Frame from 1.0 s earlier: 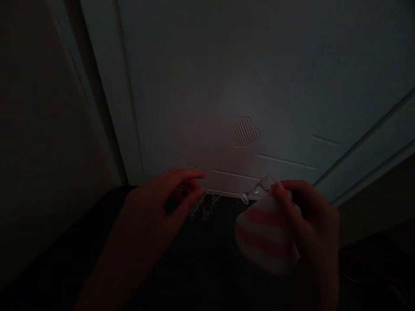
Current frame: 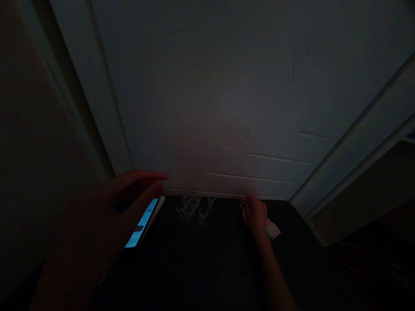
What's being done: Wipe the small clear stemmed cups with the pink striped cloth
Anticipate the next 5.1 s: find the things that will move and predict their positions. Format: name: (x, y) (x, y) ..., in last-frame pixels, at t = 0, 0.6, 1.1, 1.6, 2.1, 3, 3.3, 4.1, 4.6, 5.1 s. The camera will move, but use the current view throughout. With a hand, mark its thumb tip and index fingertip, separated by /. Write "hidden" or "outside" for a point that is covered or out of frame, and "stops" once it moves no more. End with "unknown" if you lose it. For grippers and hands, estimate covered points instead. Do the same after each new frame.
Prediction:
pink striped cloth: (267, 226) (259, 219) (241, 220) (224, 215) (215, 215) (210, 221) (208, 222) (208, 223) (207, 221) (211, 222)
small clear stemmed cup: (203, 215) (203, 215) (203, 215) (203, 215) (202, 223) (205, 228) (204, 227) (205, 228) (207, 227) (207, 223)
left hand: (161, 182)/(158, 181) (148, 178)/(149, 176) (205, 228)/(202, 228) (203, 229)/(201, 222) (208, 226)/(207, 222) (208, 232)/(207, 232) (206, 230)/(204, 229) (206, 232)/(203, 230) (204, 230)/(202, 227) (205, 230)/(204, 223)
right hand: (243, 201)/(245, 198) (263, 199)/(265, 196) (224, 215)/(225, 211) (214, 214)/(214, 209) (213, 217)/(210, 214) unknown

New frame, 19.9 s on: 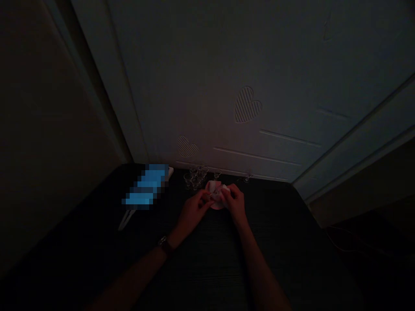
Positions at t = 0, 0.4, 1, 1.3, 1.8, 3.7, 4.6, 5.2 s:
left hand: (214, 201)/(214, 198) (214, 201)/(213, 199) (214, 200)/(213, 199) (212, 198)/(211, 194) (213, 199)/(212, 195) (212, 198)/(211, 194) (211, 199)/(210, 200) (209, 195)/(208, 189)

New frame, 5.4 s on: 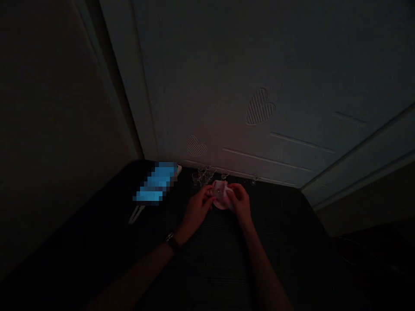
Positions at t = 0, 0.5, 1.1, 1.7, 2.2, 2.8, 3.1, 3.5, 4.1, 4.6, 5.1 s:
left hand: (217, 196)/(216, 190) (223, 206)/(223, 204) (219, 200)/(218, 198) (220, 202)/(219, 199) (220, 201)/(220, 197) (219, 200)/(218, 195) (217, 196)/(215, 191) stops
right hand: (227, 189)/(227, 186) (222, 194)/(221, 191) (221, 194)/(220, 189) (222, 193)/(221, 191) (223, 192)/(223, 189) (223, 193)/(222, 189) (221, 195)/(220, 191) (217, 198)/(216, 195) (219, 196)/(219, 194) (225, 193)/(224, 191) (221, 196)/(220, 193)

